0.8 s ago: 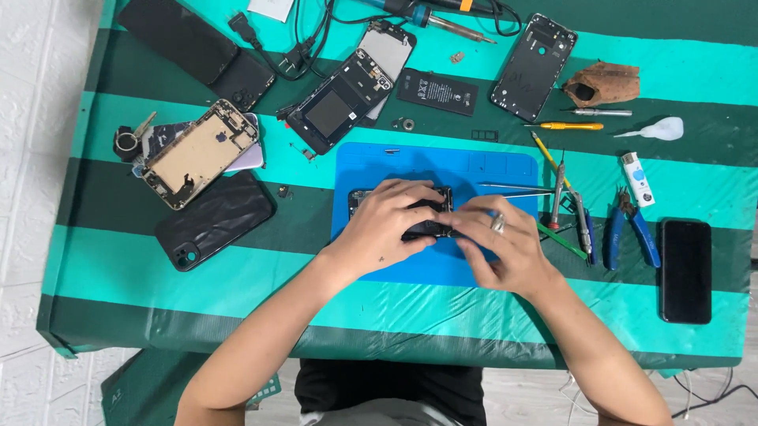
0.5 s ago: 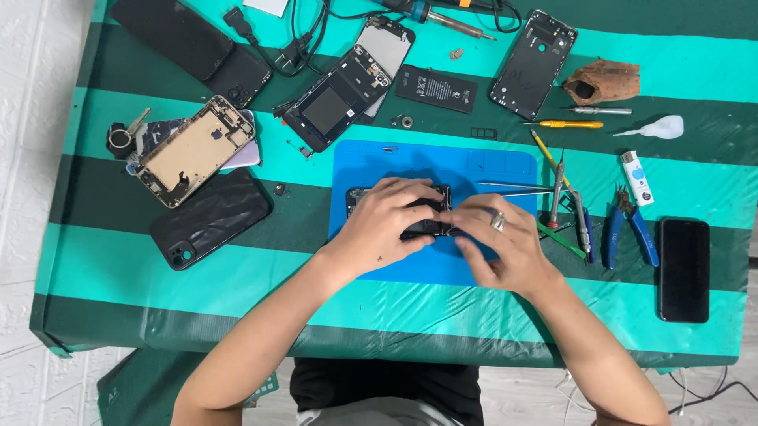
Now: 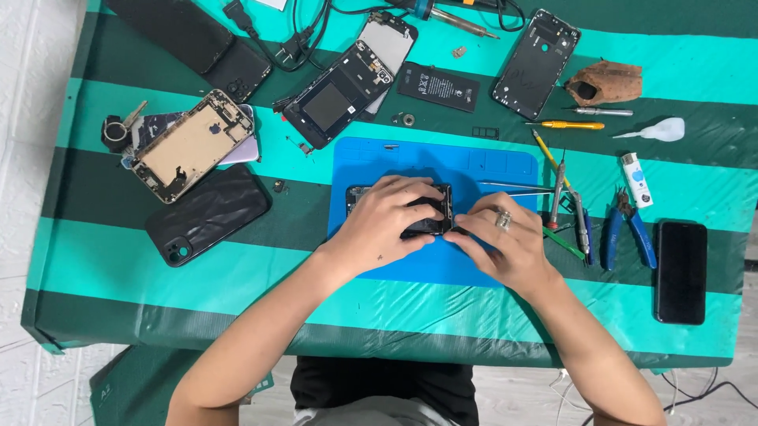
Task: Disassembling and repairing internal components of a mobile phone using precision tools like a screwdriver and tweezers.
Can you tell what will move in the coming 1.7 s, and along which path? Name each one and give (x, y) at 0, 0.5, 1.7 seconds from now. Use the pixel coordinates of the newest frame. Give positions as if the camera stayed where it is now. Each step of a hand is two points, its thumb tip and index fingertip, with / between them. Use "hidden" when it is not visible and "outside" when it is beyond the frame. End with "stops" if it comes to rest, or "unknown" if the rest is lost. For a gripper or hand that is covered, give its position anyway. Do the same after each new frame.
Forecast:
opened black phone with exposed internals: (400, 211) (400, 211) (417, 204)
left hand: (432, 234)/(434, 221) (431, 235)/(435, 222) (444, 233)/(454, 168)
right hand: (453, 231)/(454, 216) (450, 232)/(445, 218) (469, 258)/(477, 215)

